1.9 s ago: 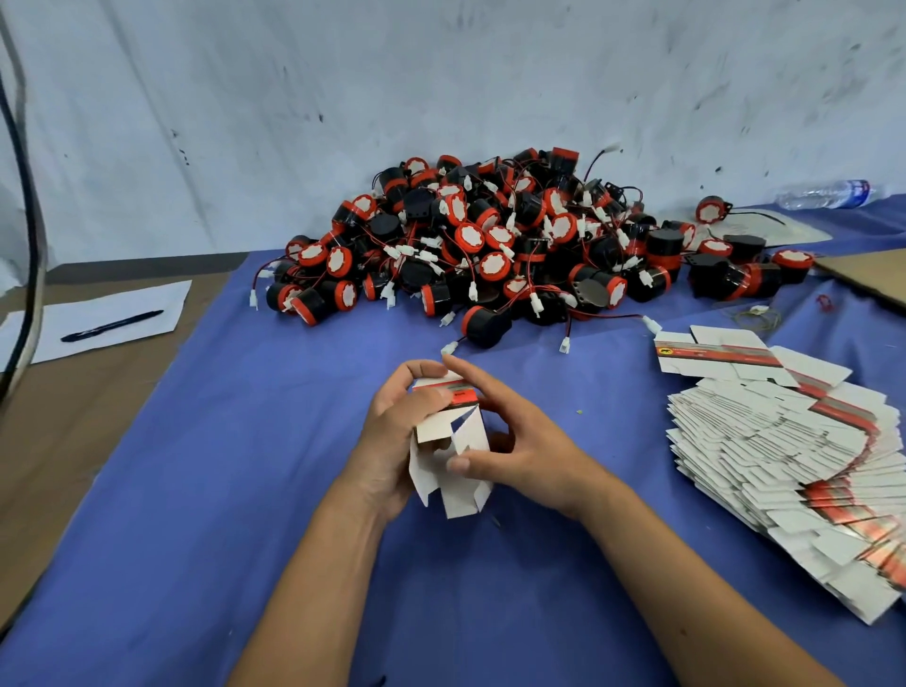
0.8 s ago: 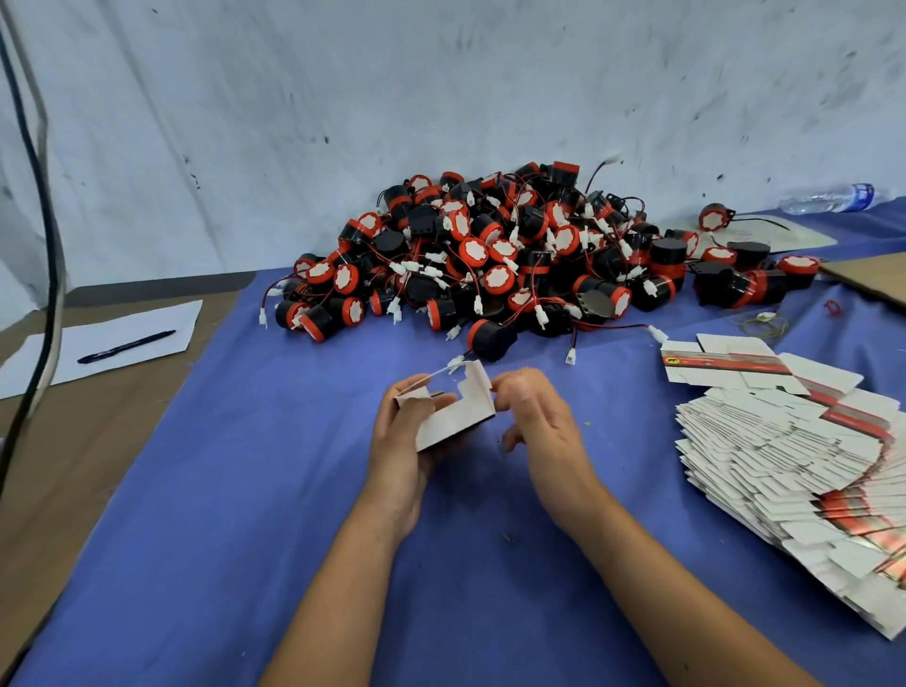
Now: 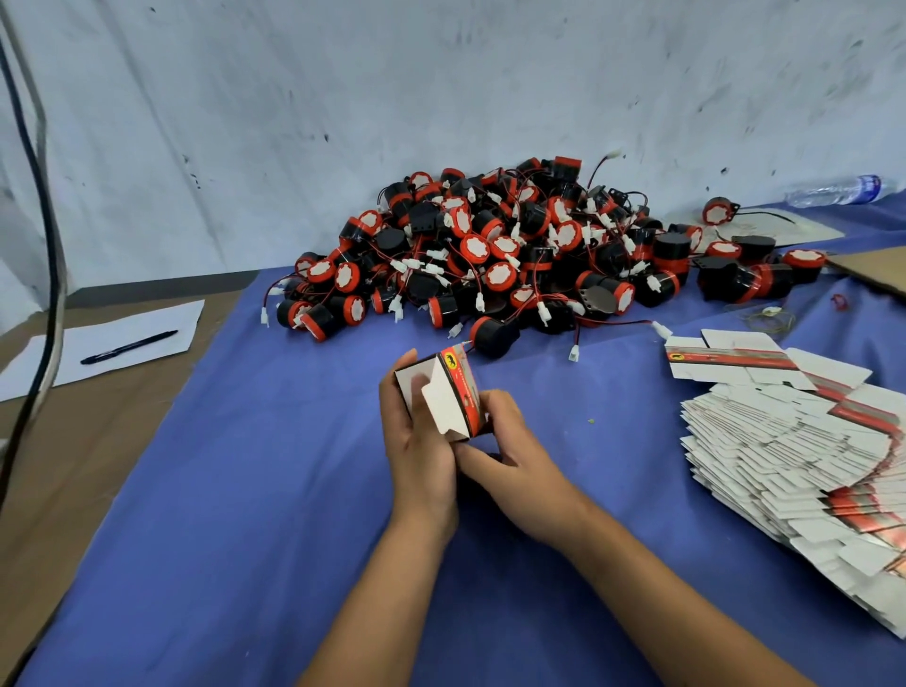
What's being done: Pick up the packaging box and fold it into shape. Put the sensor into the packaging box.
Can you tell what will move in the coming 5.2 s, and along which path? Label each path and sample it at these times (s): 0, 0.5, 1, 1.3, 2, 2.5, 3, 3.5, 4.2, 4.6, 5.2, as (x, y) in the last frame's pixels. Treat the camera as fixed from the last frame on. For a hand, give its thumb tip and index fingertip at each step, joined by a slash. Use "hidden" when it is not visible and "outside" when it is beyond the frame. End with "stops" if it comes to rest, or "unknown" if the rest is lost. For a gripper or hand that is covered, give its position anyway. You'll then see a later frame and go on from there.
red and white packaging box: (443, 395) (479, 404) (479, 405) (476, 393) (400, 400) (391, 408) (426, 426) (428, 412) (445, 416) (444, 405) (442, 397)
black and red wired sensor: (493, 336) (493, 336) (493, 336) (493, 336) (478, 374) (471, 427) (443, 359) (436, 406) (437, 426) (441, 428) hidden
left hand: (428, 391)/(420, 356) (447, 378)/(462, 344) (436, 382)/(457, 350) (451, 375)/(446, 355) (379, 397)/(355, 382) (364, 409)/(353, 397) (405, 391)/(413, 394) (424, 411)/(437, 400) (431, 419)/(433, 402) (444, 424)/(439, 411) (449, 411)/(445, 411)
right hand: (452, 444)/(451, 421) (472, 404)/(477, 393) (468, 415)/(475, 382) (476, 426)/(470, 379) (515, 389)/(480, 341) (468, 447)/(480, 389) (425, 370)/(452, 345) (440, 426)/(443, 389) (434, 406)/(470, 417) (481, 412)/(478, 391) (470, 399)/(464, 415)

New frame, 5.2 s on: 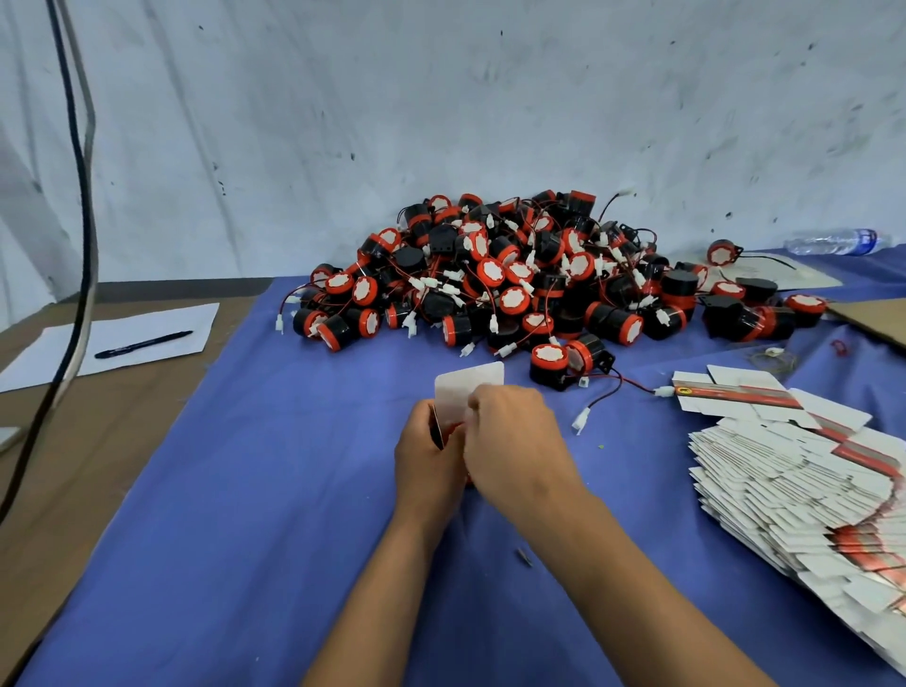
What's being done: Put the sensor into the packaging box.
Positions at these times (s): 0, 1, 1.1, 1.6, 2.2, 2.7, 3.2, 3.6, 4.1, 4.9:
red and white packaging box: (459, 414) (491, 445) (494, 444) (499, 440) (499, 412) (498, 440) (496, 439) (506, 445) (509, 454) (493, 458)
left hand: (464, 428)/(461, 427) (474, 432)/(481, 420) (472, 429)/(477, 415) (490, 426)/(482, 425) (473, 430)/(474, 445) (494, 440)/(491, 434) (500, 473)/(493, 430) (486, 432)/(488, 416) (475, 418)/(492, 419) (461, 448)/(483, 429)
right hand: (488, 417)/(483, 433) (488, 426)/(504, 428) (482, 405)/(502, 425) (528, 403)/(526, 410) (478, 406)/(488, 420) (489, 421)/(485, 432) (493, 413)/(503, 435) (508, 422)/(506, 401) (533, 412)/(514, 399) (533, 434)/(499, 437)

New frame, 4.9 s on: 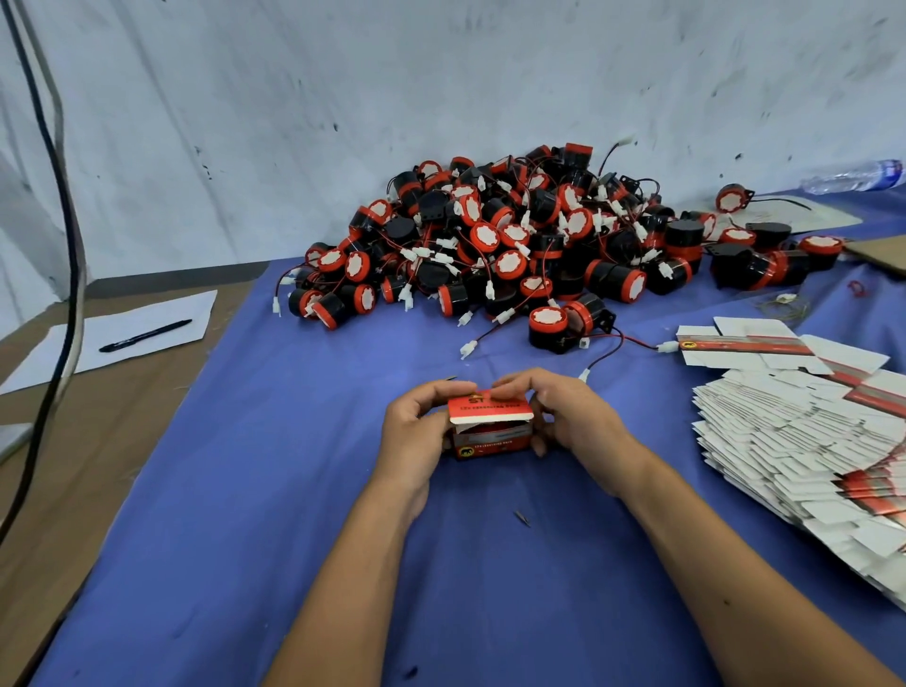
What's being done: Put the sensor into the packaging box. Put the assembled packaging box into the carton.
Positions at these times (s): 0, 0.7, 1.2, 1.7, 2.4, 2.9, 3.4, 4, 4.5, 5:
red and white packaging box: (490, 424) (489, 421) (488, 414) (488, 413) (486, 415) (491, 406) (496, 407) (490, 403) (489, 399) outside
left hand: (458, 416)/(479, 395) (488, 448)/(479, 388) (486, 442)/(473, 377) (481, 442)/(472, 382) (480, 423)/(473, 386) (469, 412)/(473, 386) (470, 410)/(477, 398) (479, 415)/(471, 413) (489, 426)/(488, 399) outside
right hand: (528, 397)/(495, 402) (495, 412)/(486, 387) (495, 411)/(487, 387) (500, 406)/(503, 391) (508, 407)/(502, 407) (518, 399)/(503, 394) (513, 399)/(507, 389) (510, 404)/(511, 402) (521, 428)/(502, 404) outside

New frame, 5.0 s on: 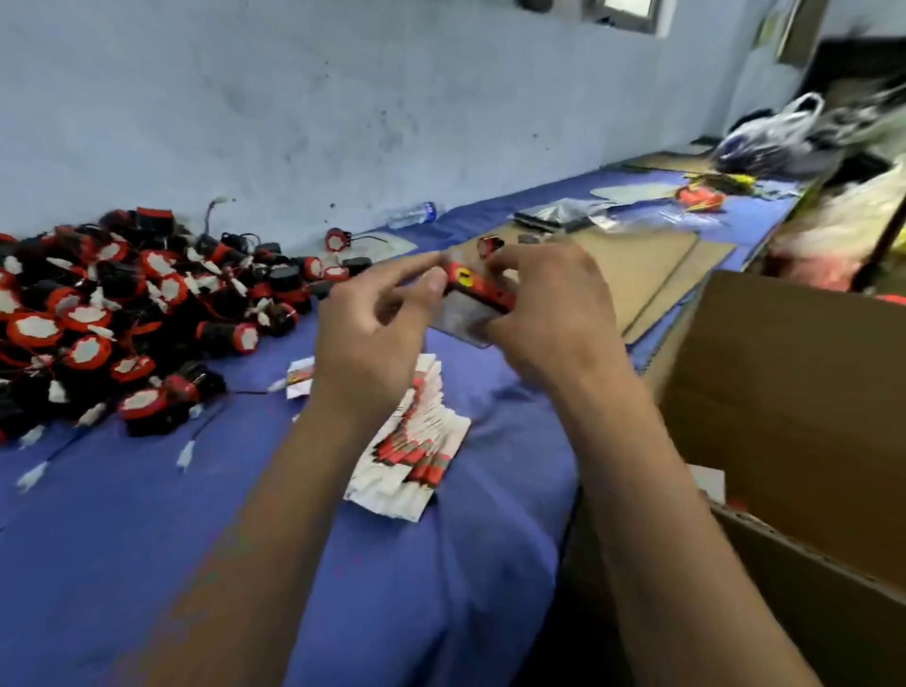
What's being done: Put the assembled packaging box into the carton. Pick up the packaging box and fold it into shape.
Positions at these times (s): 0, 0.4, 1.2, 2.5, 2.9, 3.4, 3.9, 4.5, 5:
red and white packaging box: (300, 375) (300, 375) (328, 365) outside outside outside outside (20, 562) outside
left hand: (433, 273)/(445, 263) (727, 323)/(701, 360) (285, 383)/(285, 402) outside outside outside outside/(19, 481) (5, 547)/(20, 480) outside
right hand: (481, 318)/(479, 278) (722, 356)/(731, 309) (307, 401)/(321, 352) (0, 507)/(33, 549) outside outside outside (13, 465)/outside outside

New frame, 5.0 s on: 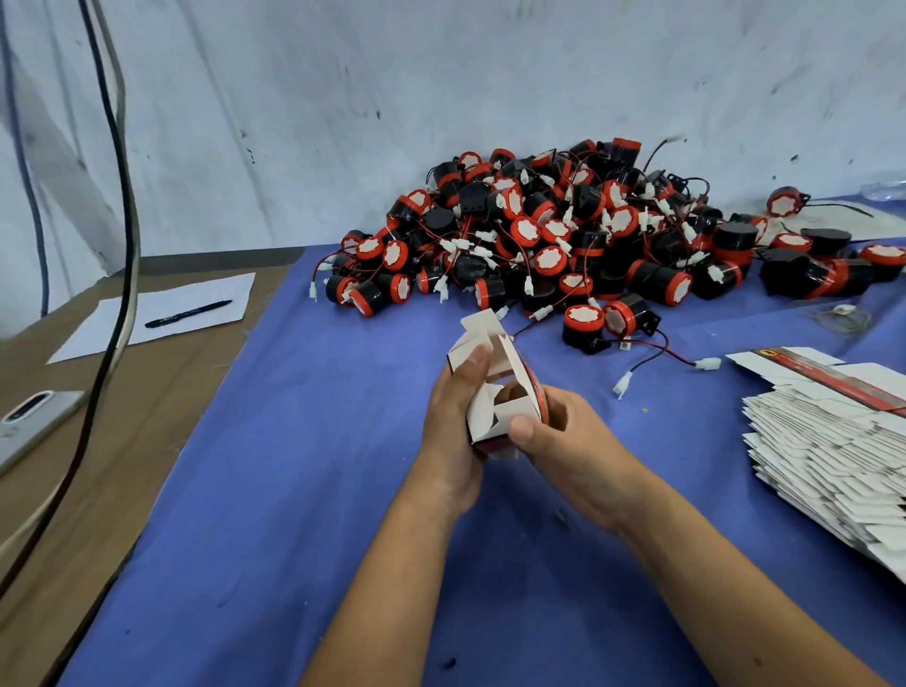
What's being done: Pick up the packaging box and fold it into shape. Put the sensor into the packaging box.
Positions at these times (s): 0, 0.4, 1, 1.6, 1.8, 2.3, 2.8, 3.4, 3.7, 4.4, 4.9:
red and white packaging box: (500, 390) (490, 374) (476, 372) (517, 390) (510, 388) (530, 355) (500, 380) (489, 392) (492, 434) (498, 385) (503, 397)
black and red wired sensor: (583, 326) (583, 326) (583, 326) (583, 326) (583, 326) (583, 326) (582, 322) (568, 341) (451, 345) hidden hidden
left hand: (496, 349)/(519, 355) (482, 346)/(485, 333) (467, 365)/(469, 341) (462, 346)/(495, 318) (455, 346)/(490, 329) (458, 347)/(489, 351) (472, 375)/(471, 372) (460, 373)/(470, 367) (479, 367)/(496, 355) (491, 399)/(493, 378) (509, 394)/(497, 377)
right hand: (493, 421)/(474, 417) (510, 387)/(494, 403) (476, 410)/(481, 400) (509, 379)/(511, 367) (498, 393)/(497, 366) (514, 404)/(522, 392) (562, 346)/(582, 310) (540, 333)/(574, 331) (430, 364)/(462, 319) (517, 417)/(508, 400) (527, 374)/(516, 366)

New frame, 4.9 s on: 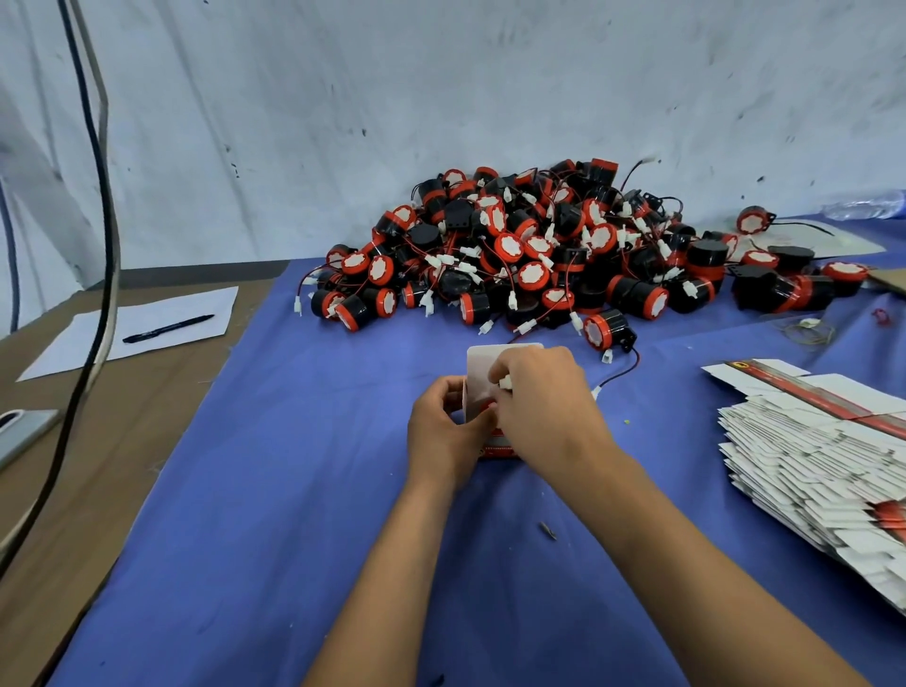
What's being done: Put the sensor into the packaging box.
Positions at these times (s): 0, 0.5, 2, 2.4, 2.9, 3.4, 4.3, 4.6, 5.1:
red and white packaging box: (488, 411) (494, 384) (505, 399) (521, 419) (507, 435) (510, 427) (506, 429) (507, 426) (506, 420)
left hand: (495, 409)/(482, 392) (480, 416)/(481, 410) (513, 444)/(493, 401) (497, 410)/(497, 398) (469, 431)/(494, 409) (506, 445)/(502, 405) (492, 439)/(490, 376) (494, 432)/(480, 371) (484, 415)/(486, 410)
right hand: (512, 389)/(501, 381) (500, 400)/(491, 401) (487, 426)/(500, 449) (543, 393)/(540, 375) (530, 414)/(513, 407) (513, 447)/(513, 413) (532, 410)/(511, 387) (527, 424)/(510, 404) (529, 423)/(518, 410)

